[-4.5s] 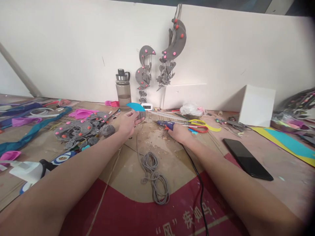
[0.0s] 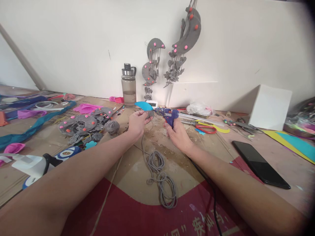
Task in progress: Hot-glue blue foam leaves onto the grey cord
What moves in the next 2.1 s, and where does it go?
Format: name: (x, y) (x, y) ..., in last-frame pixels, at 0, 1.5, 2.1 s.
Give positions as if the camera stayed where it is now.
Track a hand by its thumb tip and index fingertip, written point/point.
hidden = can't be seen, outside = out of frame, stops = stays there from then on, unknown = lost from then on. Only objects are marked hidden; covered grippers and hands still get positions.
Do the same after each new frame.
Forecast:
dark blue hot glue gun: (170, 115) (174, 123) (182, 128)
right hand: (167, 123)/(166, 121) (177, 119)/(180, 119) (153, 117)/(157, 116)

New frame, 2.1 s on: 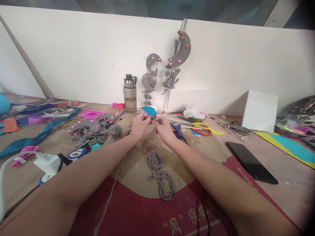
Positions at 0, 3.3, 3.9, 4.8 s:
blue foam crescent partly wrapped in grey cord: (150, 112) (152, 116) (153, 116) (154, 119)

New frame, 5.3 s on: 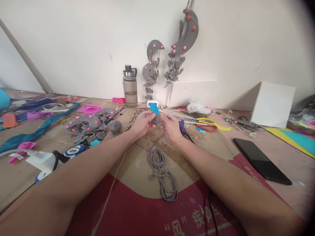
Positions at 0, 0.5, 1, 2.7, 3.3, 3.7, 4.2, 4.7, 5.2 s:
blue foam crescent partly wrapped in grey cord: (155, 111) (158, 111) (163, 110) (140, 105) (145, 106) (146, 106) (151, 108) stops
dark blue hot glue gun: (182, 126) (182, 126) (182, 126) (182, 126) (176, 122) (170, 106) (165, 114) stops
loosely coiled grey cord: (162, 173) (162, 173) (162, 173) (158, 159) (162, 160) stops
left hand: (157, 114)/(153, 114) (163, 120)/(157, 113) (161, 117)/(160, 115) (137, 108)/(137, 109) (143, 109)/(141, 109) (144, 110)/(141, 110) (148, 111)/(145, 112) (149, 113)/(146, 113) (150, 112)/(147, 113)
right hand: (161, 114)/(161, 118) (160, 115)/(162, 117) (160, 115)/(159, 116) (167, 115)/(166, 120) (178, 127)/(180, 128) (167, 116)/(168, 112) (162, 123)/(163, 112) (161, 123)/(162, 114) (161, 124)/(162, 116)

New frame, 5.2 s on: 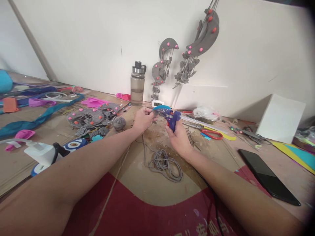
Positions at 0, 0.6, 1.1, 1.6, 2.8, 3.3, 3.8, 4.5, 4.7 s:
blue foam crescent partly wrapped in grey cord: (159, 109) (159, 108) (158, 107) (157, 106) (154, 104) (157, 107) stops
dark blue hot glue gun: (172, 118) (173, 117) (174, 117) (176, 116) hidden (177, 116) stops
left hand: (156, 112)/(153, 112) (157, 111)/(152, 111) (156, 110)/(151, 110) (155, 110)/(150, 109) (150, 109)/(147, 109) (153, 110)/(150, 110) stops
right hand: (167, 126)/(169, 118) (168, 126)/(171, 116) (170, 125)/(174, 112) (171, 125)/(174, 115) unknown

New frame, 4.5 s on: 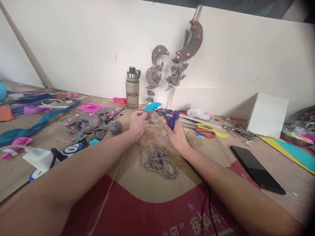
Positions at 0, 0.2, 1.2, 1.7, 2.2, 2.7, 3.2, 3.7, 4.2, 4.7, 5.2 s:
blue foam crescent partly wrapped in grey cord: (152, 108) (152, 108) (153, 108) (155, 107) (156, 104) (158, 105) stops
dark blue hot glue gun: (171, 117) (171, 117) (172, 117) (177, 121) (177, 121) (177, 121) hidden hidden hidden hidden hidden
left hand: (148, 113)/(146, 113) (148, 113)/(146, 113) (149, 112)/(146, 112) (151, 111)/(148, 111) (152, 109)/(149, 110) (153, 108)/(150, 109) (152, 108)/(149, 109) (153, 109)/(150, 110) (153, 109)/(152, 110) (153, 109)/(151, 110) (152, 109)/(154, 108)
right hand: (167, 125)/(169, 115) (166, 125)/(169, 114) (169, 124)/(171, 125) (157, 119)/(159, 117) (155, 111)/(156, 111) (157, 112)/(156, 113) (162, 110)/(162, 111) (164, 109)/(164, 111) (164, 109)/(163, 113) (162, 109)/(161, 113) unknown

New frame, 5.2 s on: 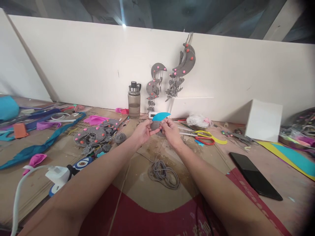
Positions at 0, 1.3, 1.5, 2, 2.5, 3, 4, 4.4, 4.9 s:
blue foam crescent partly wrapped in grey cord: (159, 119) (162, 118) (162, 117) (155, 118) (157, 118) (148, 115) (154, 113) (157, 114) (157, 113)
left hand: (153, 122)/(155, 120) (156, 122)/(154, 122) (160, 126)/(157, 124) (156, 124)/(156, 126) (160, 123)/(158, 123) (150, 118)/(146, 121) (154, 115)/(154, 115) (157, 117)/(157, 115) (157, 116)/(157, 115)

